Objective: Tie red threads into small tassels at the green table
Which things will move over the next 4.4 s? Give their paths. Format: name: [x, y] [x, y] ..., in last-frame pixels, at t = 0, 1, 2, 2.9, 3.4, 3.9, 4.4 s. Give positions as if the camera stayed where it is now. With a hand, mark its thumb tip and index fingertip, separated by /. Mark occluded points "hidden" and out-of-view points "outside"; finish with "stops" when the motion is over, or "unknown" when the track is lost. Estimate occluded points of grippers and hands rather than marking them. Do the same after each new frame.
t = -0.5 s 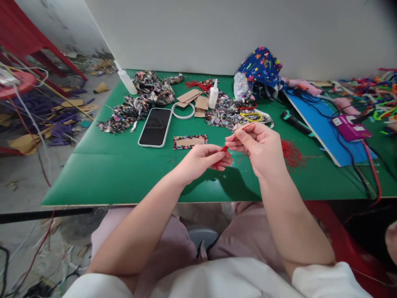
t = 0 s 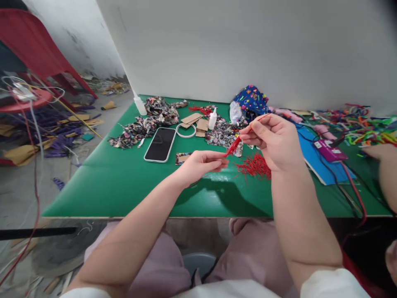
red thread tassel: [233, 147] [224, 147] [236, 143] [230, 146] stops
left hand: [225, 162]/[228, 154] [224, 143]/[226, 131] [237, 148]/[238, 145] [233, 148]/[236, 135] [228, 145]/[231, 135] [219, 148]/[228, 148] [176, 138]/[170, 128]
right hand: [252, 122]/[251, 127] [238, 125]/[238, 130] [252, 128]/[251, 132] [241, 128]/[243, 132] [239, 128]/[241, 130] [243, 126]/[242, 129] [243, 127]/[244, 130]

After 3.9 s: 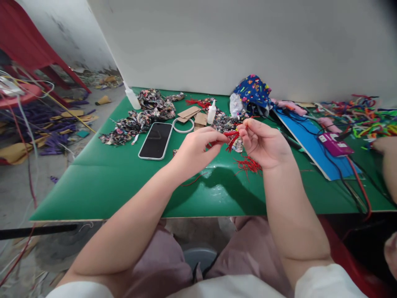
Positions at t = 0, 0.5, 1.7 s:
left hand: [219, 144]/[229, 144] [172, 133]/[166, 123] [173, 145]/[163, 133]

